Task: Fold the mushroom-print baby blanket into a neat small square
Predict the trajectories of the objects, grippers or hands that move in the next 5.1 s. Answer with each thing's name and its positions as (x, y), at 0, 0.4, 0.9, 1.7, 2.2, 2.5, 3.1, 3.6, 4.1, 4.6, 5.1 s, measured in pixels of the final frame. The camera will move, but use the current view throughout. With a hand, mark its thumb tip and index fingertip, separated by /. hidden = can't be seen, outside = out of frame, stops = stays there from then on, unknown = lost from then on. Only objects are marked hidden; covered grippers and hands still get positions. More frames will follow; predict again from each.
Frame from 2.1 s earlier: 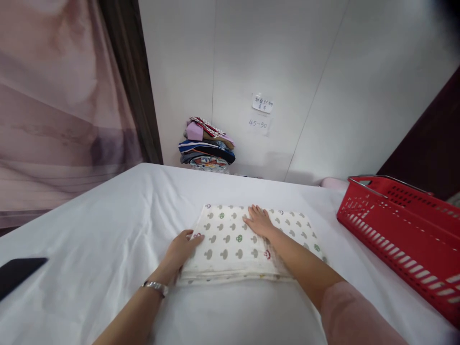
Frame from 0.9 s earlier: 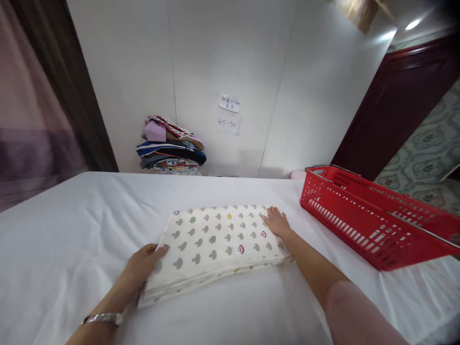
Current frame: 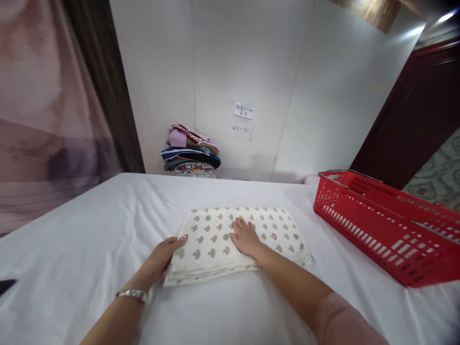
white mushroom-print baby blanket: (237, 241) (263, 233) (272, 232) (274, 234) (275, 234) (277, 233) (272, 236) (271, 238) (274, 237) (241, 229) (228, 224)
left hand: (190, 237)/(187, 245) (243, 204)/(236, 208) (294, 224)/(291, 227) (272, 238)/(264, 228) (276, 239)/(269, 228) (277, 238)/(270, 229) (268, 217)/(263, 209) (266, 218)/(258, 208) (258, 232)/(246, 225) (215, 210)/(209, 202) (209, 213)/(205, 208)
right hand: (230, 234)/(231, 223) (248, 213)/(237, 209) (302, 219)/(283, 221) (294, 231)/(299, 219) (296, 231)/(296, 222) (281, 224)/(280, 210) (267, 216)/(269, 207) (274, 213)/(279, 205) (293, 225)/(293, 217) (274, 233)/(268, 228) (254, 227)/(255, 219)

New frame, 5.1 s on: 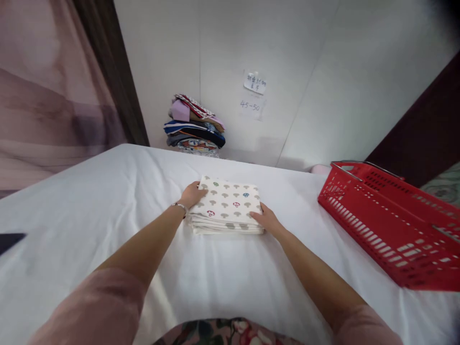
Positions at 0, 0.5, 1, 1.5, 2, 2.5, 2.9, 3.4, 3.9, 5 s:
left hand: (209, 192)/(205, 187) (201, 209)/(195, 214) (204, 215)/(197, 217) (199, 217)/(193, 214) (216, 224)/(218, 221) (215, 222)/(219, 222) (216, 224)/(221, 223) (218, 223)/(221, 224) (219, 224)/(221, 226) (215, 225)/(221, 224)
right hand: (253, 211)/(255, 203) (257, 217)/(261, 207) (263, 218)/(264, 207) (261, 219)/(263, 209) (248, 225)/(242, 222) (250, 224)/(245, 223) (253, 225)/(246, 227) (248, 224)/(243, 226) (249, 225)/(244, 228) (252, 226)/(244, 228)

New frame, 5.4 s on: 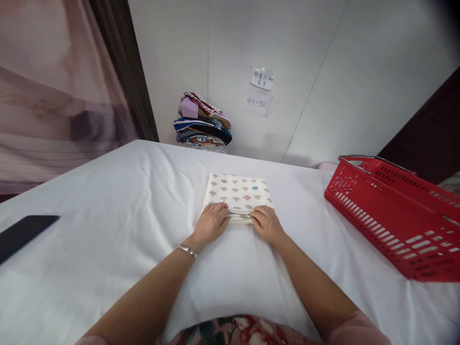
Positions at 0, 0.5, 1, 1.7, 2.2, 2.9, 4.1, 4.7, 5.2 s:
left hand: (229, 217)/(230, 215) (229, 213)/(230, 215) (228, 215)/(232, 208) (230, 217)/(233, 216) (206, 215)/(213, 206) (212, 216)/(205, 219) (209, 213)/(205, 217) (212, 213)/(213, 205) (209, 215)/(214, 209)
right hand: (254, 218)/(249, 216) (253, 216)/(249, 216) (253, 216)/(247, 209) (247, 217)/(239, 211) (247, 217)/(240, 216) (248, 217)/(241, 214) (249, 219)/(237, 214) (276, 218)/(275, 208) (275, 213)/(272, 207)

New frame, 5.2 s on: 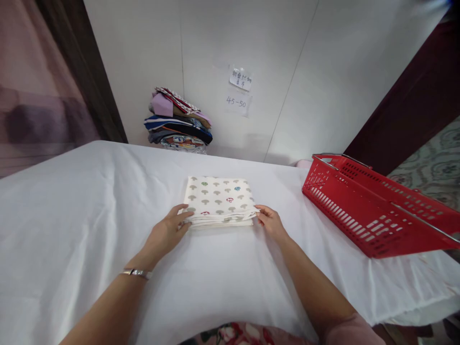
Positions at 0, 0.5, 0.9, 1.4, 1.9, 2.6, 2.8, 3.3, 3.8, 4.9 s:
white mushroom-print baby blanket: (218, 201) (218, 201) (220, 204) (219, 204) (221, 205) (233, 209) (234, 208) (234, 208) (235, 209) (231, 211)
left hand: (188, 222)/(193, 215) (185, 220)/(190, 215) (183, 223)/(190, 217) (206, 202)/(205, 193) (196, 199)/(191, 191) (194, 197)/(190, 187) (194, 195)/(199, 188) (189, 193)/(195, 190) (217, 197)/(214, 189) unknown
right hand: (257, 213)/(254, 207) (255, 219)/(250, 213) (254, 217)/(251, 218) (231, 197)/(231, 188) (238, 200)/(243, 191) (229, 199)/(228, 187) (218, 216)/(217, 203) unknown

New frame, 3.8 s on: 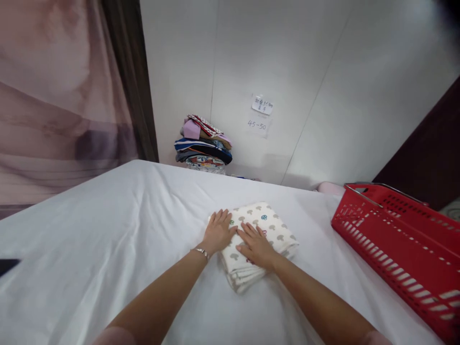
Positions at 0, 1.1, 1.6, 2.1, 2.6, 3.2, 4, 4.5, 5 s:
white mushroom-print baby blanket: (255, 241) (250, 241) (247, 197) (239, 250) (238, 253) (238, 257) (238, 260) stops
right hand: (238, 246)/(236, 229) (262, 212)/(266, 204) (276, 187)/(273, 174) (277, 275)/(272, 256) (272, 250)/(271, 238) (272, 260)/(271, 242) (257, 220)/(253, 211) (255, 220)/(254, 217) (254, 219)/(254, 219)

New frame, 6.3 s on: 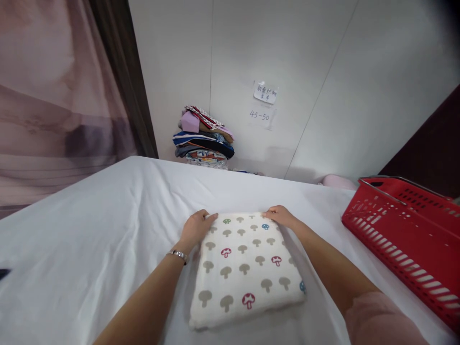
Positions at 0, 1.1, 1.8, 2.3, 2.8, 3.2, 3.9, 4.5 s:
left hand: (216, 215)/(210, 223) (208, 223)/(212, 221) (209, 221)/(211, 219) (215, 217)/(212, 220) (214, 229)/(205, 221) (212, 268)/(203, 251) (220, 254)/(212, 236) (226, 237)/(218, 223)
right hand: (263, 215)/(270, 220) (270, 222)/(262, 213) (269, 222)/(269, 219) (263, 217)/(268, 220) (277, 238)/(283, 220) (287, 269)/(290, 241) (283, 260)/(284, 233) (261, 244)/(261, 228)

